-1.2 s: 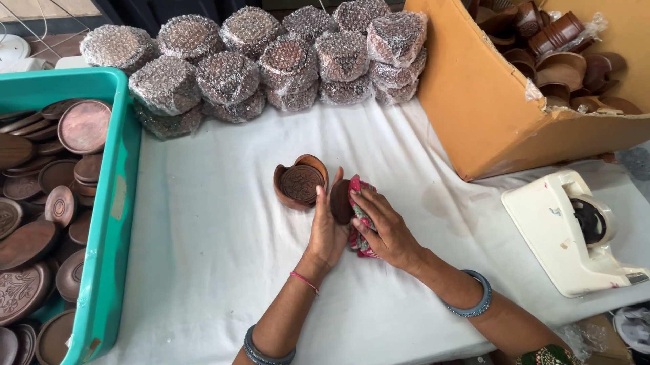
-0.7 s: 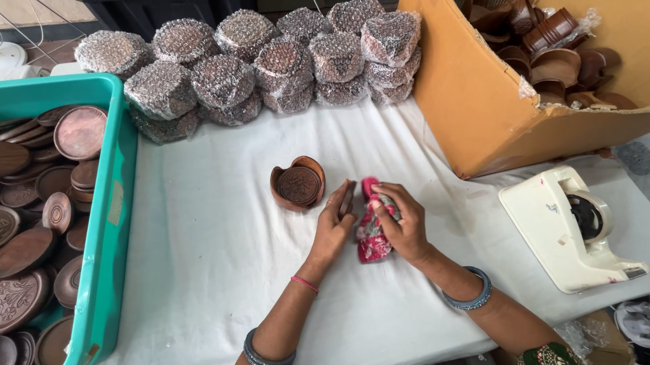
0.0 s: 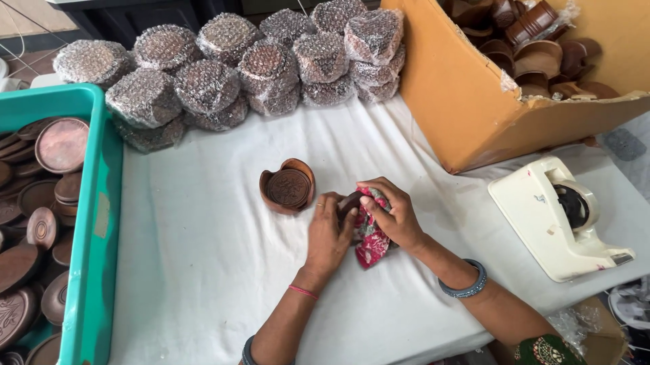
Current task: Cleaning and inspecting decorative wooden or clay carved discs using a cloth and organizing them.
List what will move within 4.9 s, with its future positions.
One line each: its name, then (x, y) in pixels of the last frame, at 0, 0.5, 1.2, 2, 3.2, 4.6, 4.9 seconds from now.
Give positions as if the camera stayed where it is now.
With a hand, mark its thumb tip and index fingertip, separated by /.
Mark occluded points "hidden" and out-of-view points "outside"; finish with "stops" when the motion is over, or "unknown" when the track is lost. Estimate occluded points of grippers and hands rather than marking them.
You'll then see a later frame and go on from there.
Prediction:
pink floral cloth: (372, 231) (368, 235) (356, 229) (358, 235) (369, 193) (369, 190) (362, 193)
dark carved wooden disc: (349, 203) (345, 193) (330, 211) (282, 186) stops
left hand: (354, 209)/(348, 199) (333, 198)/(340, 193) (315, 194)/(339, 186) (271, 172)/(269, 167) outside outside outside
right hand: (362, 200)/(359, 186) (359, 205)/(356, 189) (350, 231)/(336, 199) (352, 213)/(345, 200) (360, 196)/(360, 164) (361, 200)/(363, 171) (354, 201)/(355, 171)

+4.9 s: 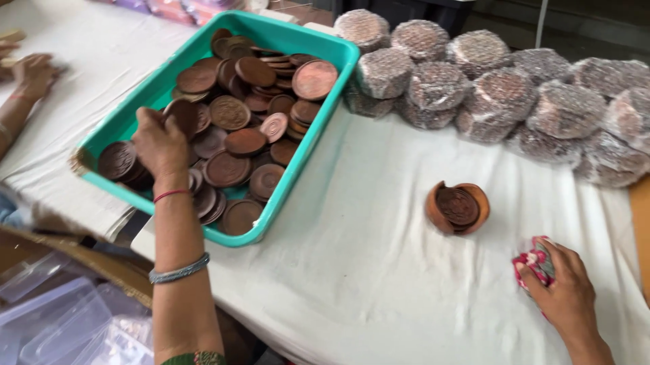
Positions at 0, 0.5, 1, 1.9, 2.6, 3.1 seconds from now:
brown wooden disc with carved center: (181, 119) (197, 147) (199, 154) stops
left hand: (172, 119)/(161, 120) (177, 130)/(176, 126) (292, 137)/(293, 105) (254, 109)/(249, 92) (284, 135)/(276, 101) (266, 122)/(254, 98)

